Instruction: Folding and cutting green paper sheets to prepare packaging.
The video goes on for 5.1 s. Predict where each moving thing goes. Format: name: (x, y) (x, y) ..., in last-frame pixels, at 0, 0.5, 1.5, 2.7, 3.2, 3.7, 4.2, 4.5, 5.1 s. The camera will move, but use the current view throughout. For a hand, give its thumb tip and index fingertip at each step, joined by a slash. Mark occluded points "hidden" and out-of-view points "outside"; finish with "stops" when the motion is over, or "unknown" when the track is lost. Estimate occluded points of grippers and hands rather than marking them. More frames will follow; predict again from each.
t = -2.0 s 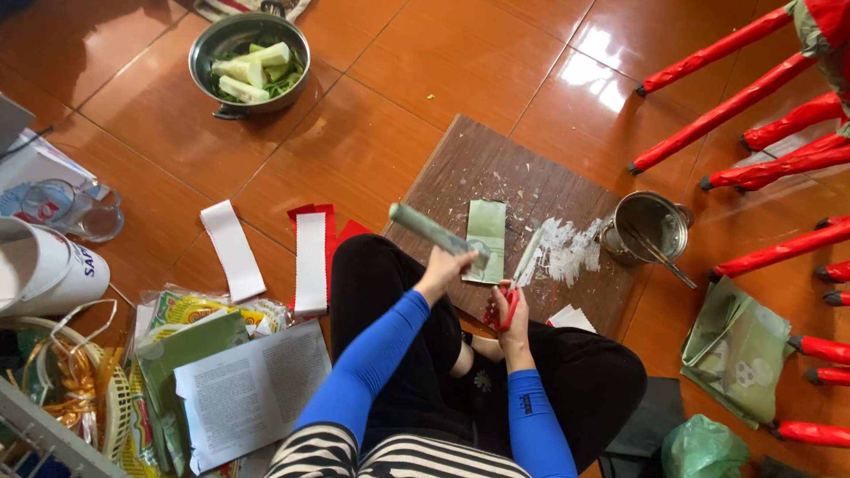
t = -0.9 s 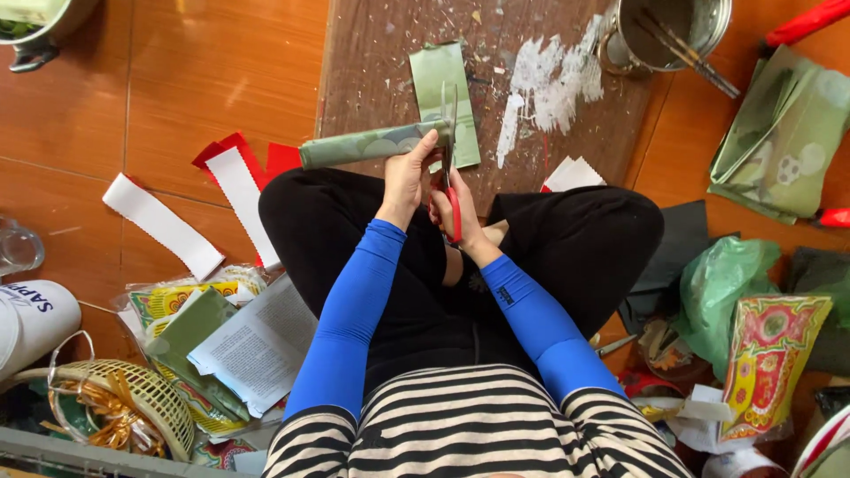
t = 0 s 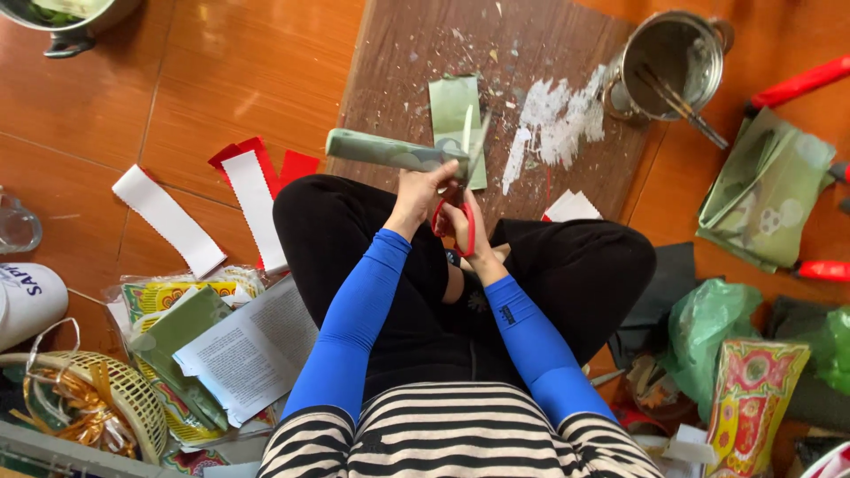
folded green paper strip: (396, 154) (397, 133) (414, 121) (425, 98) (441, 114) (449, 120) (430, 147) (426, 152) (433, 131)
red-handled scissors: (464, 190) (460, 188) (466, 185) (455, 202) (460, 206) (459, 206) (462, 219) (463, 219) (461, 204)
left hand: (454, 157)/(438, 156) (466, 155)/(452, 151) (468, 158)/(456, 151) (449, 176)/(438, 178) (453, 190)/(441, 192) (453, 202)/(440, 198) (433, 134)/(432, 142) (423, 130)/(419, 129) (458, 162)/(449, 154)
right hand: (447, 200)/(445, 195) (444, 201)/(442, 195) (449, 194)/(449, 189) (446, 219)/(443, 210) (447, 216)/(445, 207) (448, 215)/(447, 210) (456, 230)/(455, 218) (449, 228)/(446, 225) (448, 209)/(447, 211)

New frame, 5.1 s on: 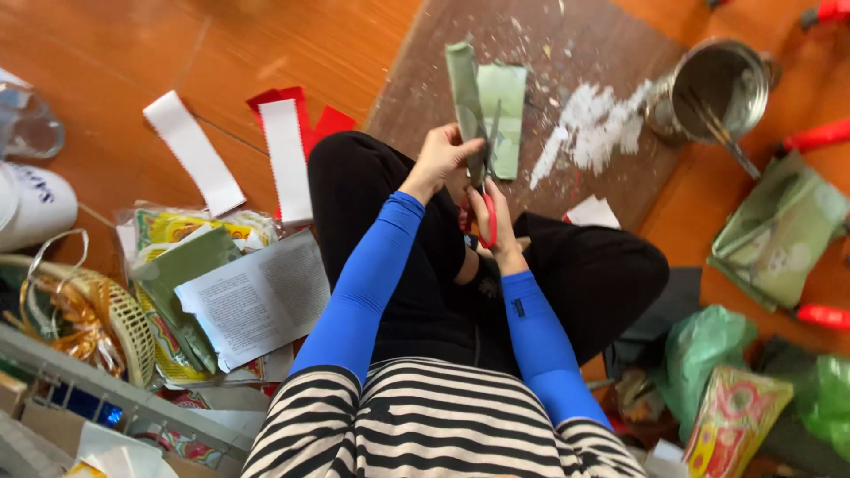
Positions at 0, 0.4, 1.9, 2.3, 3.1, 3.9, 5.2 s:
folded green paper strip: (467, 109) (469, 110) (490, 126) (492, 141) (484, 150) (486, 161) (475, 173)
left hand: (486, 144)/(478, 135) (487, 145)/(479, 141) (494, 153)/(483, 157) (494, 173)/(486, 172) (492, 151)/(484, 155) (490, 161)/(482, 162) (471, 125)/(472, 139)
right hand: (468, 188)/(467, 191) (472, 192)/(469, 188) (477, 198)/(472, 194) (482, 199)/(480, 196) (479, 181)/(475, 189) (483, 197)/(480, 189) (467, 190)/(461, 184)

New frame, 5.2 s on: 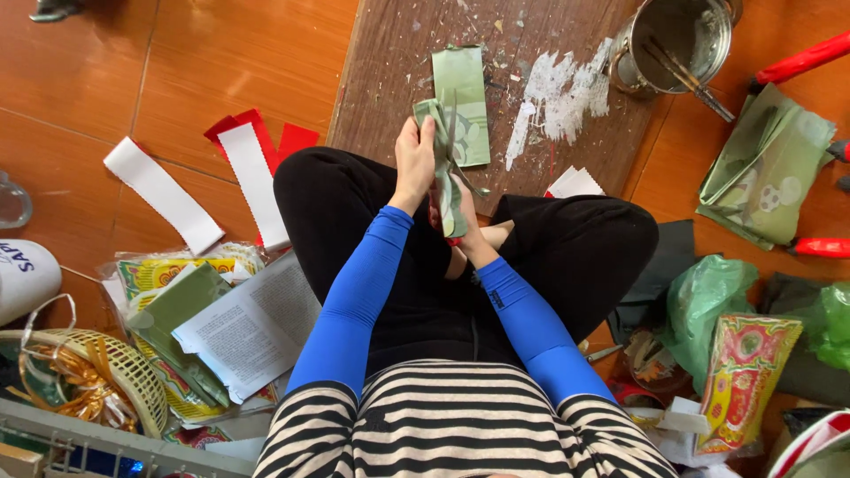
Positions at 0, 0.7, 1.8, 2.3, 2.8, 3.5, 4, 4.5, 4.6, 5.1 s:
folded green paper strip: (442, 167) (434, 176) (449, 194) (421, 193) (429, 202) (451, 199) (516, 166) (530, 161) (530, 159) (520, 170)
red-handled scissors: (452, 186) (452, 177) (459, 170) (471, 179) (488, 200) (558, 154) (558, 146) stops
green paper offcut: hidden hidden hidden hidden hidden (498, 147) (483, 134) (432, 70) (354, 46) outside
left hand: (430, 120)/(433, 132) (444, 122)/(437, 137) (453, 144)/(446, 145) (453, 152)/(450, 148) (460, 171)/(462, 166) (452, 149)/(451, 138) (472, 180)/(447, 154) (390, 112)/(389, 103) (321, 94)/(319, 76) (33, 10)/(22, 0)
right hand: (438, 186)/(431, 181) (440, 189)/(433, 186) (446, 178)/(442, 168) (460, 196)/(458, 182) (484, 212)/(482, 198) (528, 167)/(538, 155) (510, 165)/(520, 152) (524, 152)/(529, 151) (527, 152)/(532, 149) (518, 167)/(519, 165)

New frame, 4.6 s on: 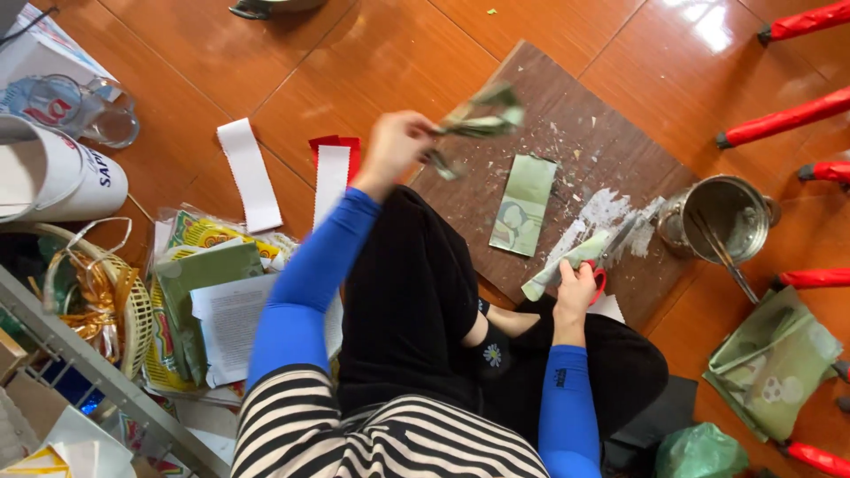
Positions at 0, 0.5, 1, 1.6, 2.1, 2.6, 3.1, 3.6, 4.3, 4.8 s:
folded green paper strip: (566, 264) (556, 269) (539, 256) (476, 180) (485, 165) (489, 206) (490, 200) (503, 195) (500, 204) (506, 212)
red-handled scissors: (602, 263) (602, 263) (602, 263) (583, 247) (497, 269) (493, 236) (493, 240) (499, 240) (502, 240) (492, 237)
green paper offcut: (475, 122) outside outside outside stops
left hand: (431, 144)/(437, 132) (258, 9)/(255, 1) (396, 71)/(404, 69) (482, 191)/(472, 185) (483, 167)/(473, 162) (492, 212)/(485, 200) (492, 201)/(485, 197) (506, 203)/(497, 197) (492, 179)/(486, 176) (491, 193)/(483, 193)
right hand: (565, 257)/(571, 256) (556, 265)/(557, 264) (537, 256)/(539, 250) (545, 257)/(564, 249) (484, 263)/(490, 258) (477, 248)/(477, 247) (471, 250)/(471, 243) (483, 259)/(482, 251) (491, 255)/(496, 242) (476, 252)/(482, 241)

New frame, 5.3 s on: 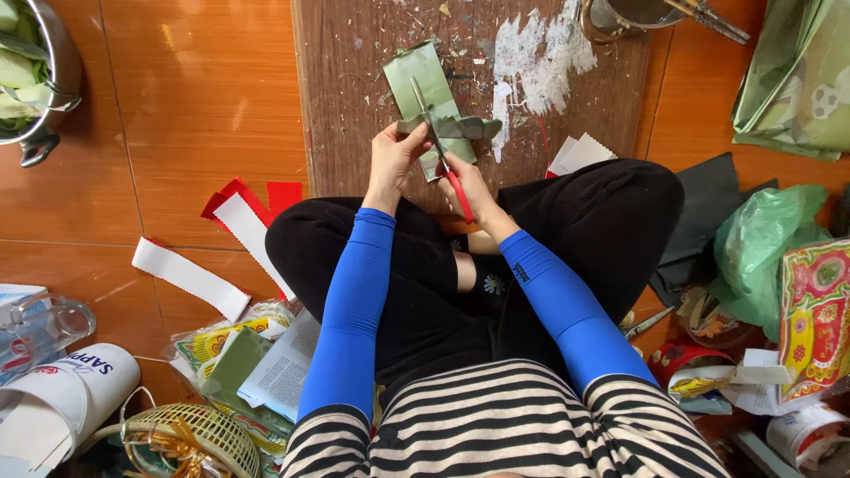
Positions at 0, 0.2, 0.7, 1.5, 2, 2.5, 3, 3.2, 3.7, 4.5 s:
folded green paper strip: (448, 127) (447, 126) (445, 135) (411, 86) (378, 69) (417, 119) (417, 127) (418, 125) (617, 42) (684, 73)
red-handled scissors: (441, 157) (440, 154) (444, 160) (526, 105) (532, 114) stops
left hand: (425, 123)/(420, 129) (423, 125)/(418, 132) (418, 122)/(412, 133) (374, 93)/(373, 91) (355, 88)/(348, 80) (370, 93)/(377, 83) (378, 94)/(382, 87) (378, 92)/(378, 87) (379, 103)/(387, 100) (394, 126)/(391, 117)
right hand: (443, 183)/(438, 178) (439, 181)/(434, 175) (443, 181)/(438, 172) (494, 132)/(504, 119) (425, 137)/(424, 126) (470, 120)/(440, 115) (442, 152)/(447, 125) (450, 150)/(451, 132) (617, 124)/(624, 115) (457, 135)/(454, 131)

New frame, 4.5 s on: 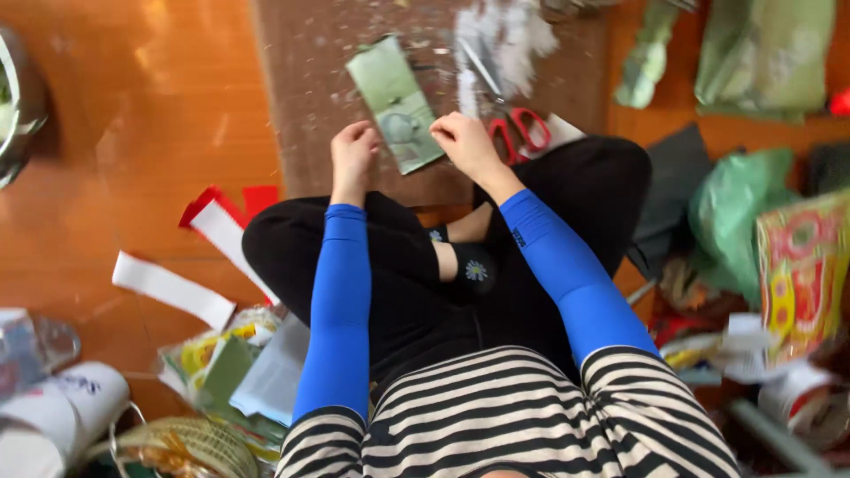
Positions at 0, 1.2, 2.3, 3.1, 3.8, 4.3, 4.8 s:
metal pot of vegetables: (8, 104) (8, 104) (22, 147) outside outside stops
flat green patterned paper sheet: (396, 105) (385, 118) (403, 135) stops
left hand: (373, 132)/(369, 124) (380, 130)/(368, 126) (53, 160)/(74, 147) (326, 92)/(324, 93) (357, 117)/(341, 108) (362, 104)/(347, 101) (362, 107)/(349, 98)
right hand: (435, 135)/(431, 132) (387, 119)/(391, 116) (403, 119)/(399, 115) (380, 73)/(375, 79) outside outside (375, 63)/(352, 37)

